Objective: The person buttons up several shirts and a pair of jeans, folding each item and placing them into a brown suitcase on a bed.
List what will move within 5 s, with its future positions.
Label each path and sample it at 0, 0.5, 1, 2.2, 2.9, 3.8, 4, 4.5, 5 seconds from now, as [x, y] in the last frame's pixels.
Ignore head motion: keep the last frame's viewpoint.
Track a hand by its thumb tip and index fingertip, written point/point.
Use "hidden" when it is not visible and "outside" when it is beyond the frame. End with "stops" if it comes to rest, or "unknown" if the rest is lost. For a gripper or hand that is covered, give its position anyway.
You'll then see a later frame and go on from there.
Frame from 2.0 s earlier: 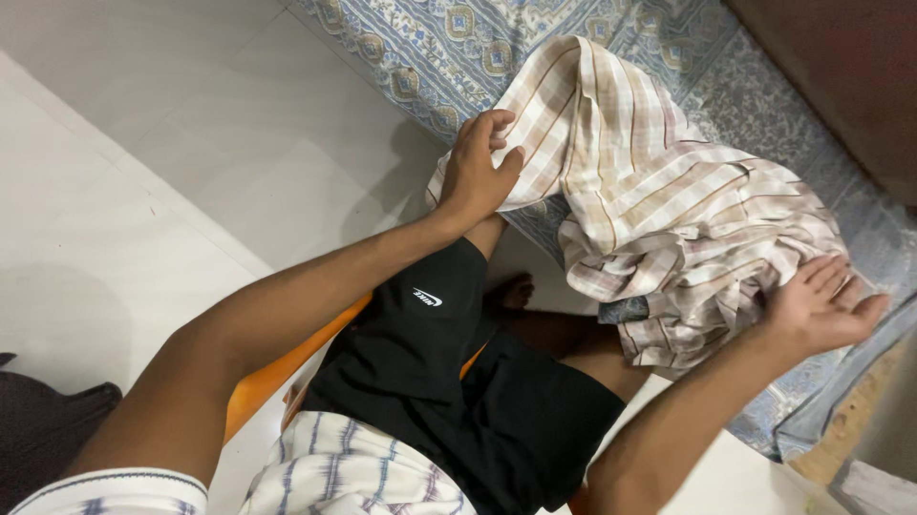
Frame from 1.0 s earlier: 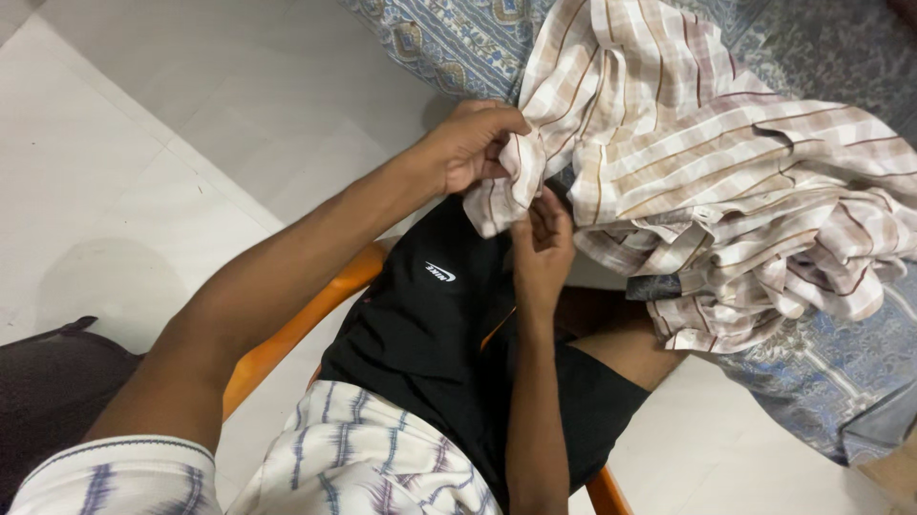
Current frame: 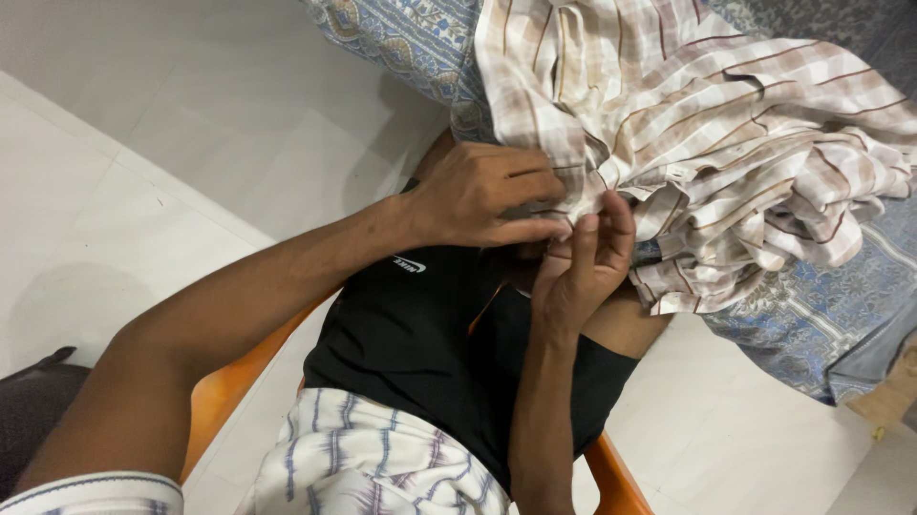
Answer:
beige and white plaid shirt: [695, 136] [695, 144] [681, 140] [669, 143] [701, 135] [705, 138] [701, 135] [702, 134] [705, 142]
left hand: [559, 233]/[551, 196] [556, 211]/[554, 202] [546, 200]/[545, 203] [540, 188]/[537, 173] [543, 198]/[548, 179] [540, 190]/[544, 179] [539, 185]/[539, 176] [535, 186]/[533, 176] [538, 161]/[541, 161]
right hand: [589, 220]/[610, 197] [573, 219]/[592, 198] [555, 213]/[568, 196] [541, 210]/[553, 197] [544, 212]/[553, 198] [546, 207]/[554, 190] [546, 206]/[557, 186] [548, 204]/[562, 183] [561, 202]/[574, 183]

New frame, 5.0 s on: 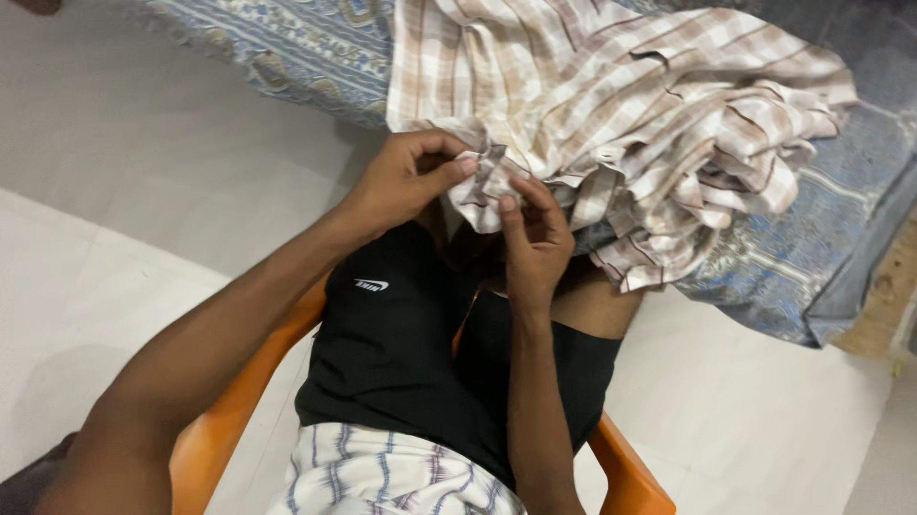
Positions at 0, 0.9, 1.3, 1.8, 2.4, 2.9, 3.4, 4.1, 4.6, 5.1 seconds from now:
beige and white plaid shirt: [623, 122] [605, 109] [615, 112] [600, 111] [606, 122] stops
left hand: [472, 167]/[478, 166] [419, 121]/[402, 48] [488, 234]/[491, 224] [499, 230]/[510, 196] [491, 203]/[488, 194] [494, 220]/[492, 209] [495, 234]/[490, 222] [500, 234]/[500, 215] [500, 231]/[503, 222] [501, 229]/[494, 216]
right hand: [505, 201]/[514, 181] [658, 210]/[657, 198] [671, 247]/[689, 259] [613, 224]/[621, 226] [541, 224]/[553, 216] [512, 229]/[524, 219] [506, 234]/[512, 227] [518, 231]/[515, 231] [527, 229]/[523, 230] [517, 231]/[519, 224]

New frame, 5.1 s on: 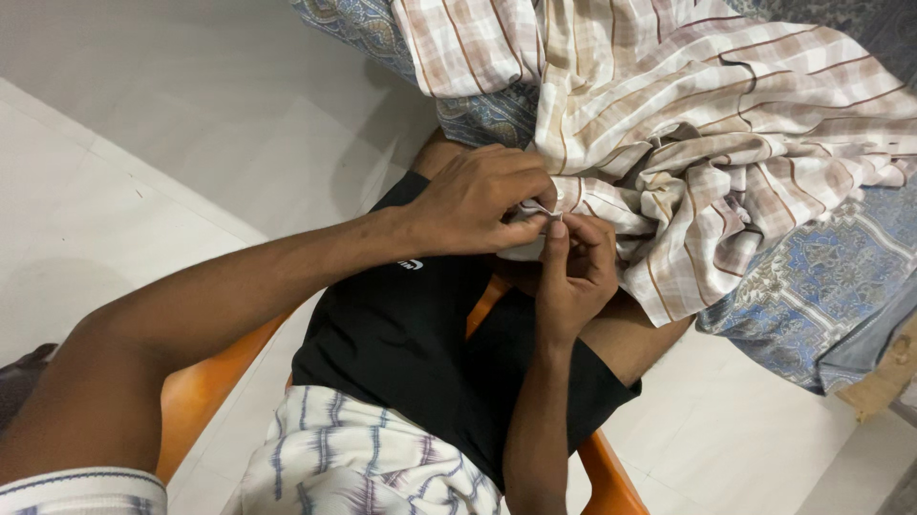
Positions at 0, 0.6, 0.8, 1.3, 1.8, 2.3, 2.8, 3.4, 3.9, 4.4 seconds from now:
beige and white plaid shirt: [681, 129] [655, 116] [657, 107] [657, 105] [641, 133] [621, 168] [604, 166] [580, 152] [559, 180] [590, 189]
left hand: [543, 219]/[537, 205] [499, 106]/[498, 90] [437, 49]/[433, 28] [520, 126]/[517, 74] [540, 226]/[555, 199] [537, 234]/[567, 162] [478, 71]/[495, 50] [531, 215]/[564, 129] [494, 162]/[544, 164] [532, 189]/[543, 97]
right hand: [558, 225]/[561, 218] [592, 219]/[664, 205] [624, 218]/[710, 223] [690, 263]/[702, 241] [689, 274]/[689, 236] [578, 237]/[562, 192] [676, 260]/[666, 203] [563, 267]/[611, 203] [558, 248]/[565, 197] [623, 232]/[600, 173]

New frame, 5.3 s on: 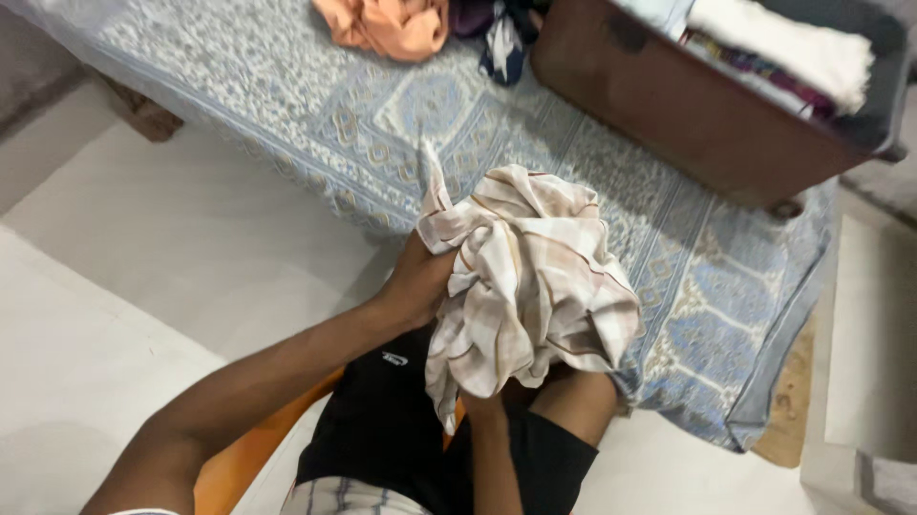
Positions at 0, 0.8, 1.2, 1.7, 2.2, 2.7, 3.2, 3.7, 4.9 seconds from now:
beige and white plaid shirt: [527, 279] [457, 257] [521, 377] [537, 353] [490, 181] outside [459, 46] stops
light blue jeans: [656, 13] [656, 13] [656, 13] [656, 13] [656, 13] [656, 13] [656, 13] [659, 25] outside
red floral patterned cloth: hidden hidden hidden hidden hidden hidden [680, 78] [680, 78] outside
left hand: [477, 242]/[486, 222] [397, 175]/[404, 150] [441, 299]/[461, 270] [489, 346]/[502, 314] [479, 192]/[479, 164] outside [677, 55]/[697, 10] [649, 103]/[665, 68] outside
right hand: [496, 333]/[461, 313] [476, 388]/[464, 353] [561, 355]/[553, 325] [562, 329]/[535, 298] [527, 268]/[487, 250] [529, 255]/[527, 230] [518, 263]/[526, 250] [519, 255]/[527, 244] [513, 244]/[518, 236]

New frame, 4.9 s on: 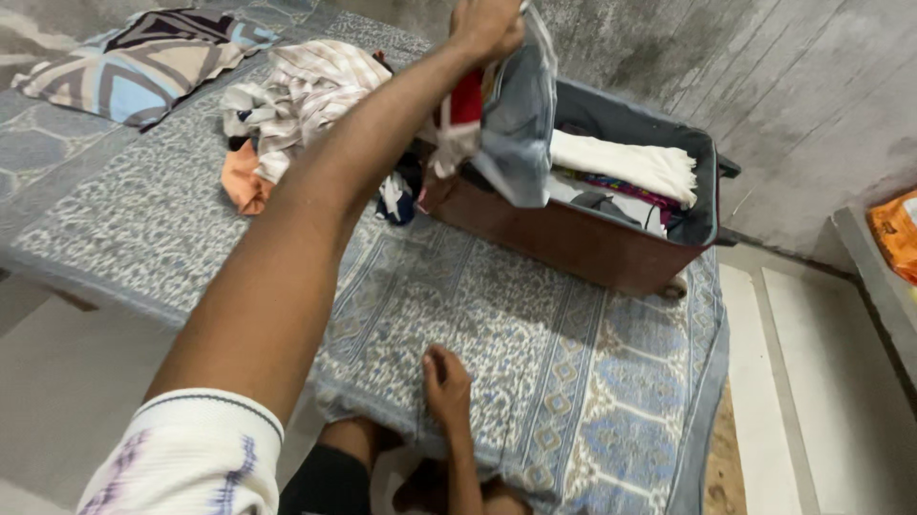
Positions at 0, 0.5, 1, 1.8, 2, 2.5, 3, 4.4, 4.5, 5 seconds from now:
light blue jeans: [516, 114] [491, 160] [464, 211] [366, 280] stops
red floral patterned cloth: [458, 114] [436, 305] [443, 351] [434, 347] [427, 341] [432, 345] [467, 352] [462, 341] [455, 340] [383, 332]
right hand: [427, 357]/[433, 346] [478, 341]/[461, 327] [495, 383]/[495, 376] [484, 389]/[481, 377] [466, 395]/[466, 381] [506, 371]/[499, 358] [667, 344]/[654, 336] [445, 400]/[483, 364] [467, 388]/[484, 362] [605, 399]/[600, 385]

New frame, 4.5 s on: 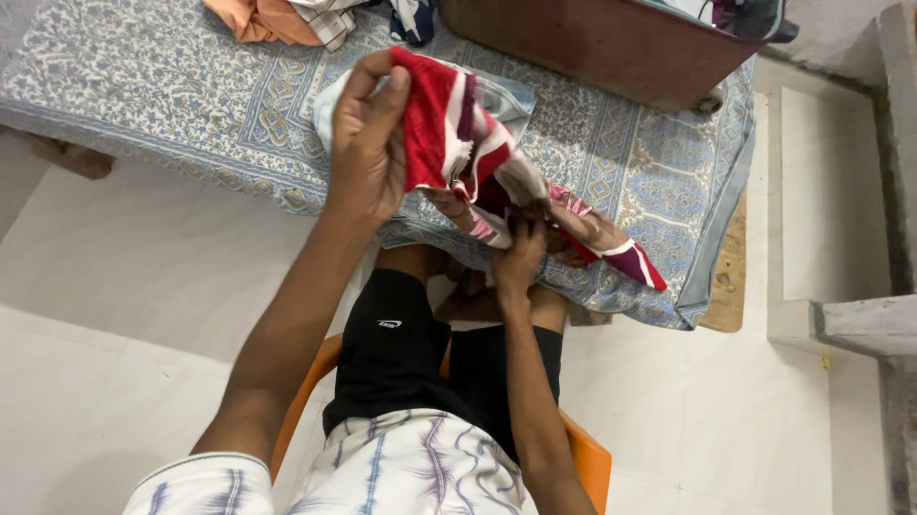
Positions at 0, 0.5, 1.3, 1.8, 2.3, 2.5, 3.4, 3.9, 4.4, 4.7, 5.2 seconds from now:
light blue jeans: [487, 97] [487, 97] [487, 97] [487, 97] [487, 97] [487, 97] [487, 97] [487, 97] [381, 75] [405, 61] [431, 127]
red floral patterned cloth: [502, 172] [425, 163] [595, 190] [529, 236] [500, 216] [514, 224] outside outside stops
left hand: [396, 74]/[402, 65] [243, 35]/[254, 32] [556, 223]/[571, 186] [535, 230]/[553, 168] [497, 176]/[496, 153] [488, 217]/[475, 196] outside [423, 231]/[391, 153] [400, 176]/[396, 150] [368, 102]/[362, 86] [298, 48]/[326, 47]
right hand: [497, 231]/[515, 204] [631, 237]/[628, 224] [720, 197]/[686, 183] [598, 230]/[601, 203] [504, 266]/[501, 248] [542, 251]/[541, 237] [477, 278]/[475, 251] [467, 264]/[466, 239] [466, 259]/[462, 241] [472, 241]/[469, 229] [461, 218]/[421, 202]

